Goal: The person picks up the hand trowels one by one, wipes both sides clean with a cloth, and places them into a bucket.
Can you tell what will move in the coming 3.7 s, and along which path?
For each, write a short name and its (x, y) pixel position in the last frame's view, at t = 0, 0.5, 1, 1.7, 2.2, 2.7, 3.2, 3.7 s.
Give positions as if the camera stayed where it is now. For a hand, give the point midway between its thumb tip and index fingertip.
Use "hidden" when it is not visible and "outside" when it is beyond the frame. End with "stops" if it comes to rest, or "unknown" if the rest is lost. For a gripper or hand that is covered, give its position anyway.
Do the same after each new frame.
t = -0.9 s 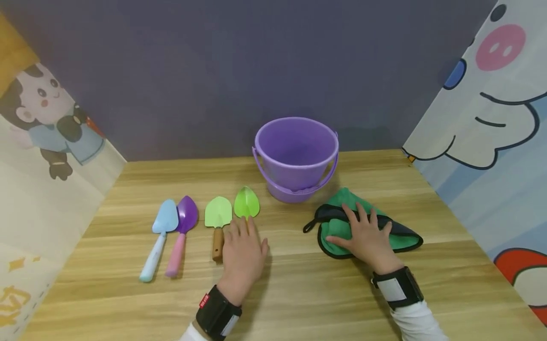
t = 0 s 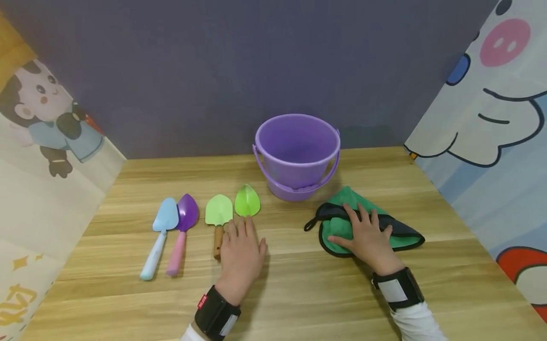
green trowel with yellow handle: (248, 213) (248, 213) (248, 213) (248, 213) (251, 216) (248, 210) (244, 172) (273, 154)
left hand: (258, 229) (257, 230) (257, 230) (255, 230) (251, 235) (250, 231) (246, 199) (269, 178)

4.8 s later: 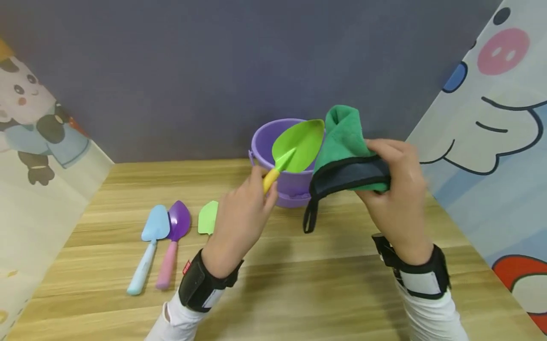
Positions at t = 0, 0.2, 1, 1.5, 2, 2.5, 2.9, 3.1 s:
green trowel with yellow handle: (281, 164) (281, 166) (290, 166) (295, 172) (301, 178) (307, 184) (300, 177) (283, 173)
green cloth with black trim: (349, 159) (321, 161) (308, 161) (315, 160) (329, 154) (343, 151) (370, 135) (383, 134)
left hand: (271, 180) (275, 183) (277, 190) (287, 197) (291, 198) (291, 195) (287, 191) (274, 186)
right hand: (361, 157) (335, 157) (293, 178) (303, 170) (325, 151) (355, 141) (385, 127) (395, 124)

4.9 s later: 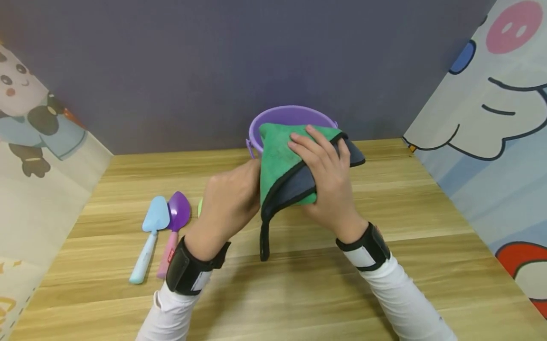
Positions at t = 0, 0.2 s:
green cloth with black trim: (299, 164) (309, 158)
right hand: (290, 163) (299, 156)

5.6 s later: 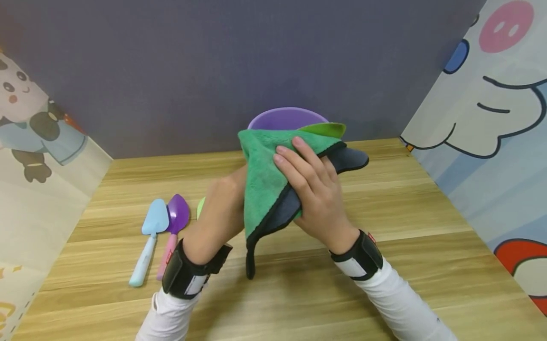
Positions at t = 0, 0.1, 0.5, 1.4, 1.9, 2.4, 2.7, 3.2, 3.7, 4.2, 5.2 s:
green trowel with yellow handle: (280, 152) (281, 152) (278, 152) (266, 153) (255, 149) (255, 148) (254, 149) (263, 153) (274, 159) (276, 163) (262, 151)
green cloth with black trim: (284, 174) (285, 174) (294, 160) (324, 138) (346, 133) (353, 124) (352, 131) (291, 156) (288, 160) (302, 152) (355, 129)
left hand: (260, 188) (261, 188) (268, 175) (259, 162) (250, 157) (249, 157) (249, 157) (256, 163) (263, 172) (272, 167) (256, 162)
right hand: (277, 172) (279, 169) (291, 156) (339, 128) (352, 140) (343, 137) (345, 141) (295, 163) (284, 164) (301, 154) (361, 124)

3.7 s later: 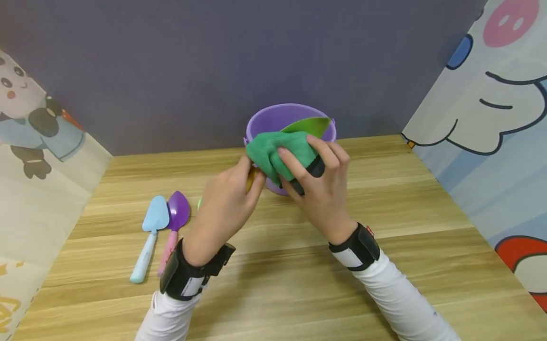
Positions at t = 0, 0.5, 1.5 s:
green trowel with yellow handle: (273, 156) (274, 160) (260, 148)
green cloth with black trim: (286, 157) (301, 149) (354, 126)
left hand: (261, 169) (270, 164) (254, 159)
right hand: (283, 162) (299, 151) (359, 121)

